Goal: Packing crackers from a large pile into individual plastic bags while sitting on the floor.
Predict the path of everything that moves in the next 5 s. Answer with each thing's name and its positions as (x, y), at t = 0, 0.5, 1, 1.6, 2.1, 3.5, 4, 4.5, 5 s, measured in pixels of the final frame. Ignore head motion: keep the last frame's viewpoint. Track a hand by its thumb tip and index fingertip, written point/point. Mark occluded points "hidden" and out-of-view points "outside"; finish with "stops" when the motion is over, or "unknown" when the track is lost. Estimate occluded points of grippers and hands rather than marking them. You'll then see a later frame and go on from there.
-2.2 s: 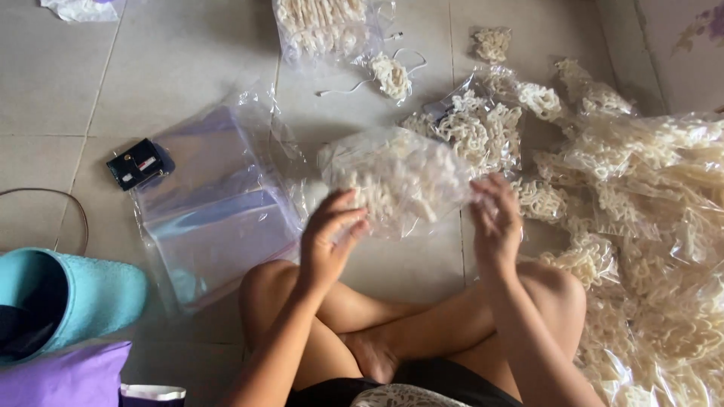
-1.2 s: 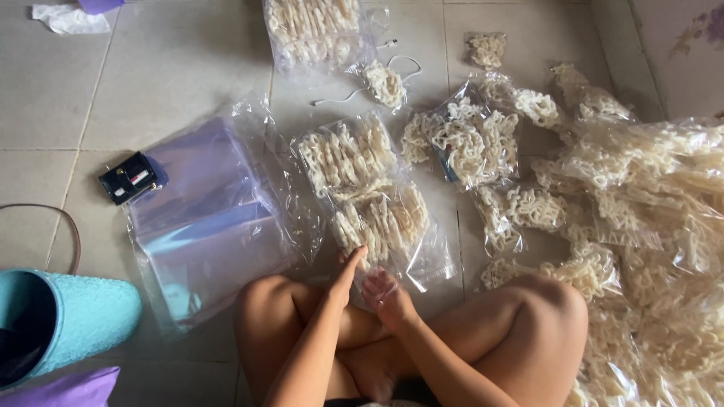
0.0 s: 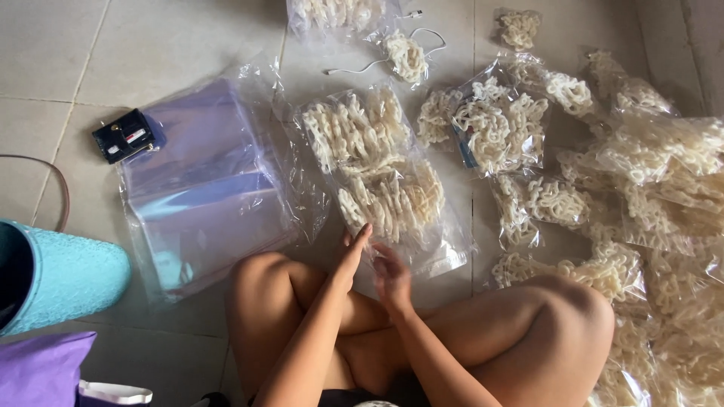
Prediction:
large clear bag filled with cracker packets: (376, 172) (376, 173) (369, 169) (367, 170) (368, 165) (383, 186) (412, 102) outside outside
left hand: (372, 221)/(350, 220) (403, 219)/(407, 189) (396, 223)/(397, 193) (418, 226)/(423, 196) (418, 248)/(426, 210) (376, 244)/(359, 230) (334, 210)/(327, 202) (370, 222)/(351, 196) (371, 223)/(351, 195)
right hand: (382, 252)/(378, 244) (413, 247)/(416, 247) (404, 247)/(409, 246) (402, 240)/(415, 237) (397, 238)/(401, 239) (418, 219)/(440, 215) (469, 191)/(478, 177) outside outside

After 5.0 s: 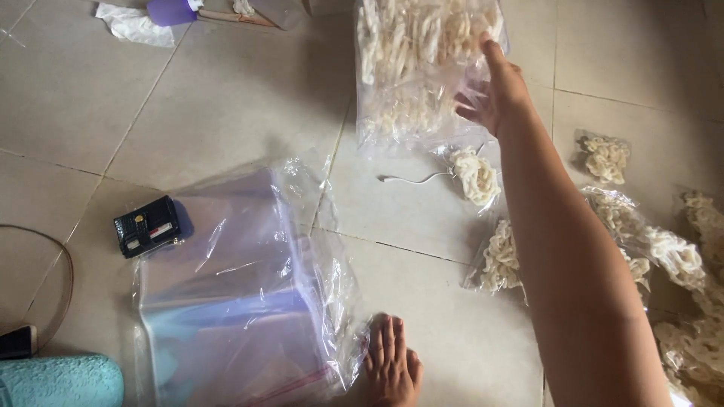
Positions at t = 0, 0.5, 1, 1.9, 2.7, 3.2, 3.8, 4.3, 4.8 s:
large clear bag filled with cracker packets: (428, 40) (556, 221) stops
empty clear plastic bag: hidden hidden hidden hidden (251, 296) (255, 336) (467, 355) (441, 346) (455, 345)
left hand: (415, 356)/(398, 322) (408, 331)/(396, 304) (277, 351)/(263, 348) (299, 319)/(270, 305) (278, 320)/(260, 316) (306, 309)/(297, 314) outside outside outside
right hand: (491, 43)/(489, 57) outside/(523, 398) outside outside outside outside (589, 395)/(564, 375) (554, 395)/(590, 378) outside

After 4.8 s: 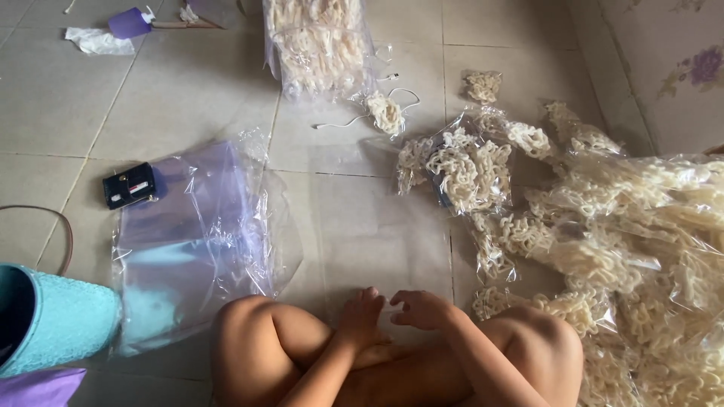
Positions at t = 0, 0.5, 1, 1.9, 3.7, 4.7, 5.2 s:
empty clear plastic bag: (382, 237) (382, 237) (389, 232) (359, 242) (378, 273) (380, 221) (404, 265)
left hand: (384, 329)/(382, 299) (376, 309)/(387, 300) (374, 292)/(374, 280) (359, 298)/(360, 285) (391, 356)/(394, 344) (397, 342)/(398, 348) (385, 338)/(383, 318)
right hand: (398, 316)/(394, 297) (404, 304)/(404, 285) (426, 267)/(421, 262) (388, 297)/(380, 286) (390, 319)/(403, 282) (378, 277)/(393, 227) (399, 343)/(405, 282)

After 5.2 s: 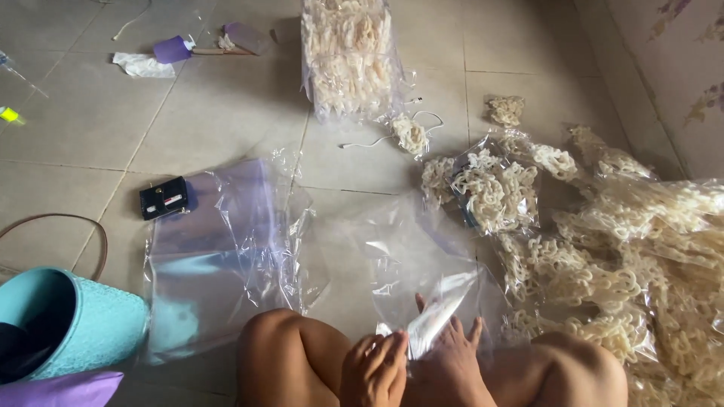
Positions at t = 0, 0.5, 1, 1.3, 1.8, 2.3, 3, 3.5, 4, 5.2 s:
empty clear plastic bag: (424, 283) (401, 247) (408, 241) (442, 258) (432, 306) (440, 340) (426, 342) (426, 347) (425, 352) (417, 349)
small packet of crackers: hidden hidden hidden hidden hidden outside (695, 396) (673, 368) (713, 351) (465, 352)
left hand: (405, 355)/(404, 334) (343, 293)/(346, 262) (373, 363)/(383, 336) (360, 372)/(369, 328) (340, 387)/(344, 346) (342, 395)/(349, 356) (377, 404)/(384, 383) unknown
right hand: (417, 364)/(424, 301) (403, 238)/(416, 179) (398, 303)/(412, 253) (395, 341)/(401, 314) outside/(573, 391) outside (717, 398)/(694, 381) (696, 376)/(678, 365) outside (498, 393)/(472, 353)

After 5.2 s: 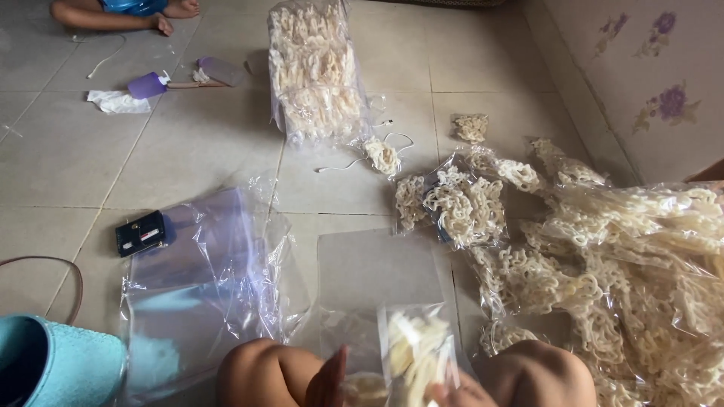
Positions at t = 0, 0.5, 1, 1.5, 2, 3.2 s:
empty clear plastic bag: (368, 350) (368, 350) (368, 350) (368, 350) (368, 350) (354, 356)
small packet of crackers: (416, 353) (463, 335) (449, 323) (396, 361) (373, 358) (449, 283)
small packet of crackers: (362, 387) (341, 378) (308, 366) (380, 338) (369, 350) (450, 281)
right hand: (447, 389)/(424, 353) (496, 337)/(464, 319) (460, 346)/(463, 326) (440, 344)/(410, 315) outside/(389, 346) (469, 296)/(449, 283)

